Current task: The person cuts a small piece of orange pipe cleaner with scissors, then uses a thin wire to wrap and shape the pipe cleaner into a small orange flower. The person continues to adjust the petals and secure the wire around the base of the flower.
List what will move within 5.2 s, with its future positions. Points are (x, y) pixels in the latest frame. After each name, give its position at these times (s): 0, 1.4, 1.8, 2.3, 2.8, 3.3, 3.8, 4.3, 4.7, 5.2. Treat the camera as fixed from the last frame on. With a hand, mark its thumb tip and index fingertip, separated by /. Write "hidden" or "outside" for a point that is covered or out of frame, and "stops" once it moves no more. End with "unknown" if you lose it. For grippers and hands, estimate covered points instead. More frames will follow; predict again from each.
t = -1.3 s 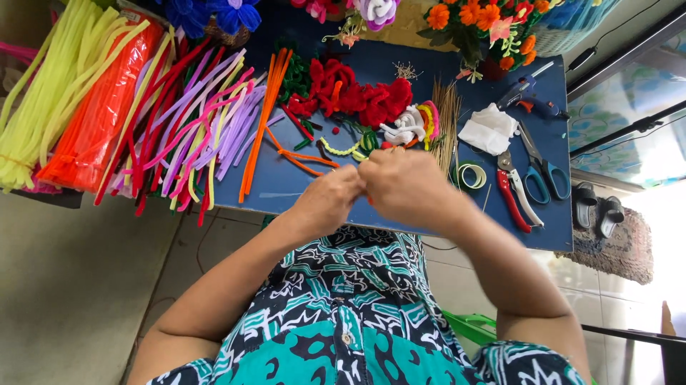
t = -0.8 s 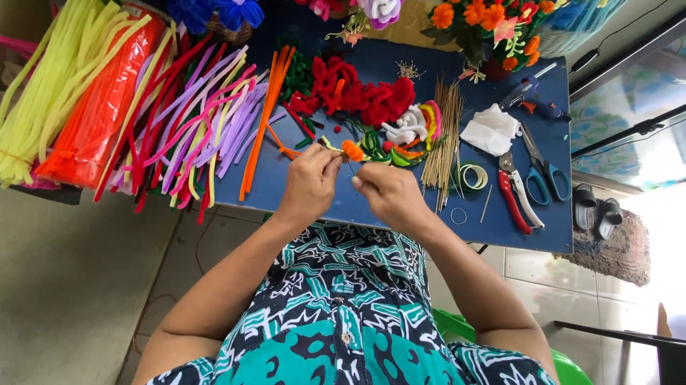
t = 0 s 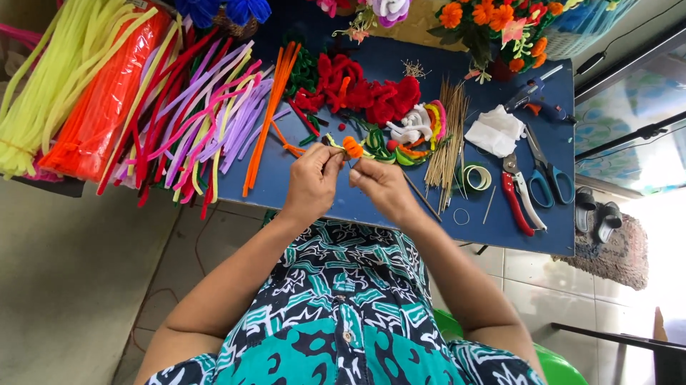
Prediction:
small orange pipe cleaner flower with wire stem: (353, 148) (353, 168) (367, 187) (369, 197) (347, 163) (335, 163) (336, 164) (329, 163) (337, 162) (334, 160)
left hand: (338, 152)/(346, 157) (359, 176)/(357, 174) (378, 193)/(373, 191) (383, 205)/(373, 205) (355, 173)/(358, 166) (346, 171)/(344, 167) (345, 173)/(340, 173) (348, 174)/(340, 167) (354, 175)/(349, 170) (350, 170)/(351, 170)
right hand: (348, 172)/(348, 184) (358, 180)/(357, 195) (367, 202)/(365, 172) (381, 205)/(367, 181) (392, 187)/(385, 157) (346, 177)/(335, 180) (348, 181)/(345, 182) (347, 183)/(344, 186) (351, 179)/(345, 183) (354, 174)/(347, 184)

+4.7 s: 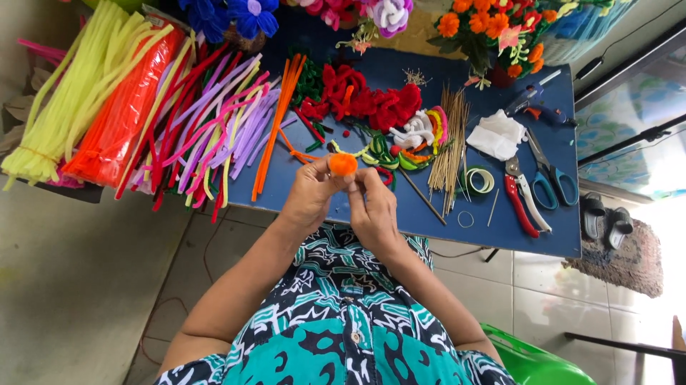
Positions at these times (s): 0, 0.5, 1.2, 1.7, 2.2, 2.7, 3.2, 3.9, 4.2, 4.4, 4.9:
small orange pipe cleaner flower with wire stem: (342, 165) (339, 162) (342, 171) (340, 172) (338, 165) (342, 164) (347, 170) (360, 185) (361, 171) (350, 170) (357, 156)
left hand: (358, 176)/(354, 172) (355, 171)/(355, 171) (358, 183)/(362, 176) (357, 181)/(353, 177) (352, 177)/(350, 172) (355, 178)/(362, 176) (363, 177)/(372, 173) (370, 193)/(385, 198) (367, 195)/(358, 141) (361, 191)/(346, 141) (325, 176)/(327, 159)
right hand: (356, 181)/(350, 184) (358, 175)/(352, 185) (354, 180)/(348, 191) (353, 184)/(351, 193) (353, 184)/(354, 194) (352, 179)/(350, 200) (359, 185)/(351, 198) (364, 196)/(355, 198) (370, 186)/(362, 199) (362, 184)/(361, 200) (373, 177)/(373, 182)

